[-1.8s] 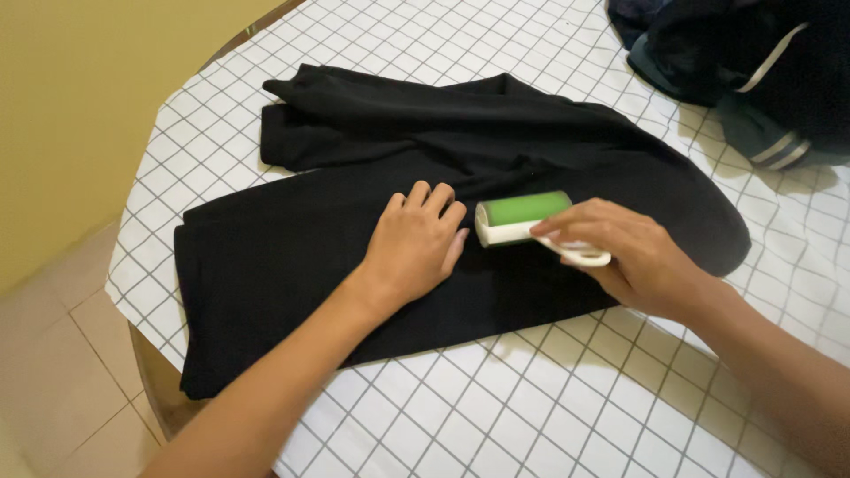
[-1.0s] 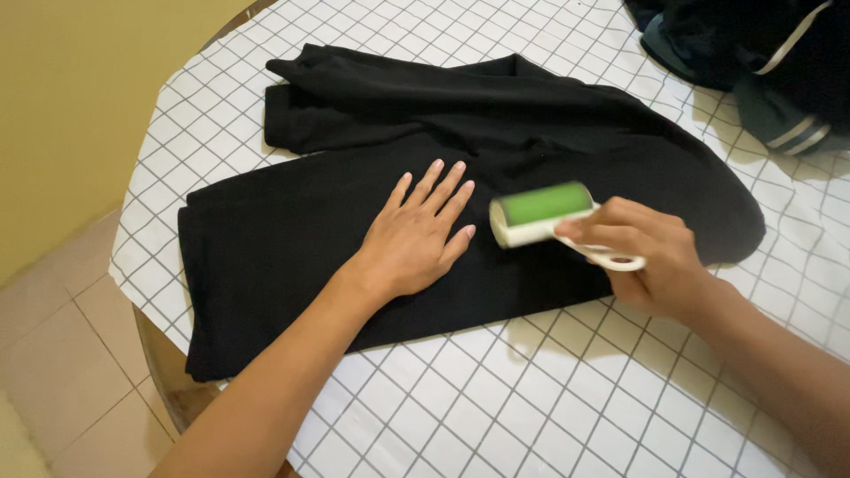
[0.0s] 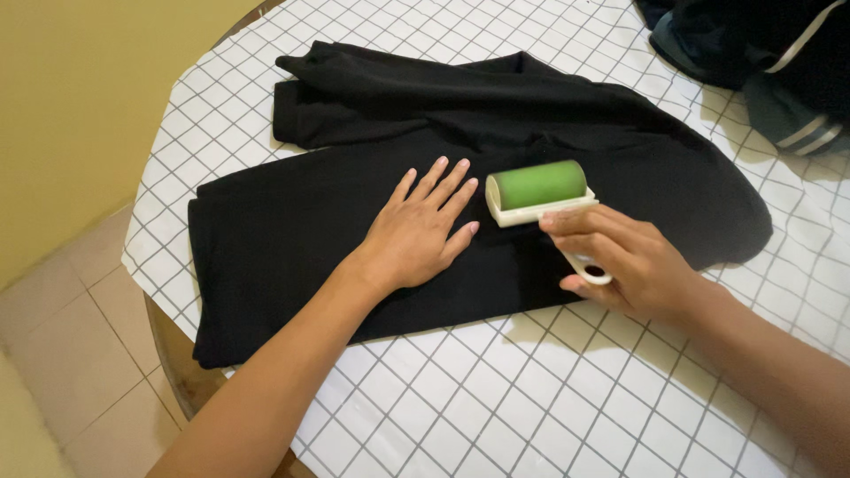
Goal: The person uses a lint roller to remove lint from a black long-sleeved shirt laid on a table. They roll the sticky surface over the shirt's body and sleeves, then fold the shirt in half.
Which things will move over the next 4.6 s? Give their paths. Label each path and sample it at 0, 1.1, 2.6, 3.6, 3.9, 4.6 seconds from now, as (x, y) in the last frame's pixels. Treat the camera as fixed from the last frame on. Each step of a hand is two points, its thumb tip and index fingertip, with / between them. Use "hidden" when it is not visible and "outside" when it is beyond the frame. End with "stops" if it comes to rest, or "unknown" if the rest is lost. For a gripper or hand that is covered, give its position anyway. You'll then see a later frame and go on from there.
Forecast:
green and white lint roller: (542, 199) (558, 224) (557, 217) (569, 236) (549, 199) (570, 235)
right hand: (555, 289)/(564, 252) (596, 272)/(583, 245) (609, 271)/(585, 228) (635, 268)/(600, 236) (588, 265)/(575, 220) (641, 268)/(603, 231)

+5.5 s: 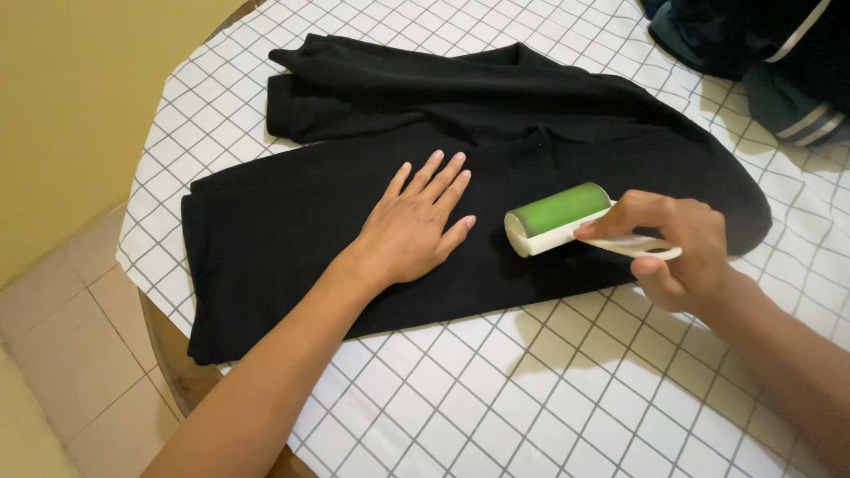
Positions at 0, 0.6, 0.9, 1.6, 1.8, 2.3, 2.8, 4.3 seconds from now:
green and white lint roller: (564, 224) (556, 211) (561, 220) (559, 213) (559, 215) (533, 173) (538, 180) (542, 185)
left hand: (471, 223)/(463, 174) (471, 223)/(463, 173) (472, 223)/(464, 173) (473, 223)/(464, 173) (473, 224)/(463, 173) (473, 222)/(464, 170) (473, 222)/(463, 171) (472, 297)/(458, 178)
right hand: (629, 259)/(600, 217) (622, 254)/(590, 219) (628, 254)/(596, 219) (627, 247)/(600, 210) (629, 252)/(598, 216) (570, 263)/(564, 215) (587, 254)/(571, 214) (590, 253)/(574, 212)

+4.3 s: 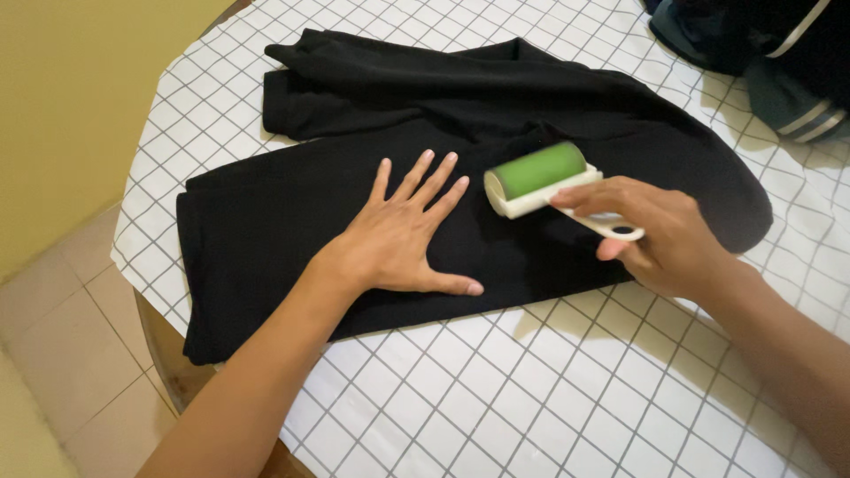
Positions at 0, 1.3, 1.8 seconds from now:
green and white lint roller: (543, 186) (510, 208) (528, 234)
left hand: (473, 298)/(459, 179) (442, 195)/(445, 157) (435, 195)/(439, 156)
right hand: (592, 254)/(575, 213) (548, 285)/(541, 246) (587, 299)/(566, 264)

